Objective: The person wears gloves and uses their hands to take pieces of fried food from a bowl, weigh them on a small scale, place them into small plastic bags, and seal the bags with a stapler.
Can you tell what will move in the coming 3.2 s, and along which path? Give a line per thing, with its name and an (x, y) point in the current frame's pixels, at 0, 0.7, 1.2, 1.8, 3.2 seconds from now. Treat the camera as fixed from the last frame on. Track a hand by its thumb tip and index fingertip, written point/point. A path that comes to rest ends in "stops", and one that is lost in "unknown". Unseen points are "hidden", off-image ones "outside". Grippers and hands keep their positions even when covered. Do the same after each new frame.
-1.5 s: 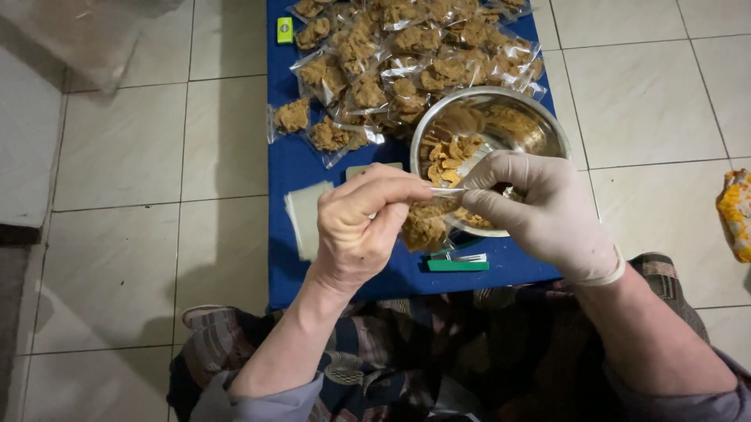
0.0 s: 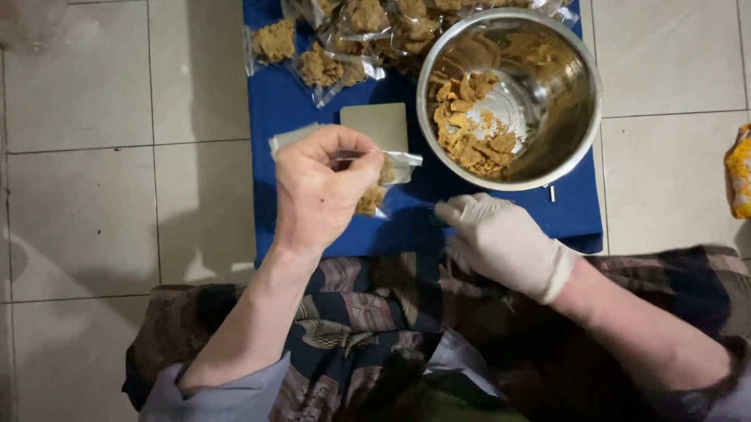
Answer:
small clear plastic bag of fried food: (378, 185) (385, 187) (393, 192) (399, 202) (390, 228)
green stapler: (439, 215) (473, 204) (457, 198) (447, 200) (469, 204)
left hand: (379, 155)/(377, 152) (385, 165)/(391, 163) (398, 174)/(400, 176) (401, 181)/(408, 179) (398, 210)/(405, 211)
right hand: (452, 233)/(444, 214) (466, 224)/(507, 202) (459, 221)/(474, 194) (455, 221)/(465, 197) (456, 239)/(452, 214)

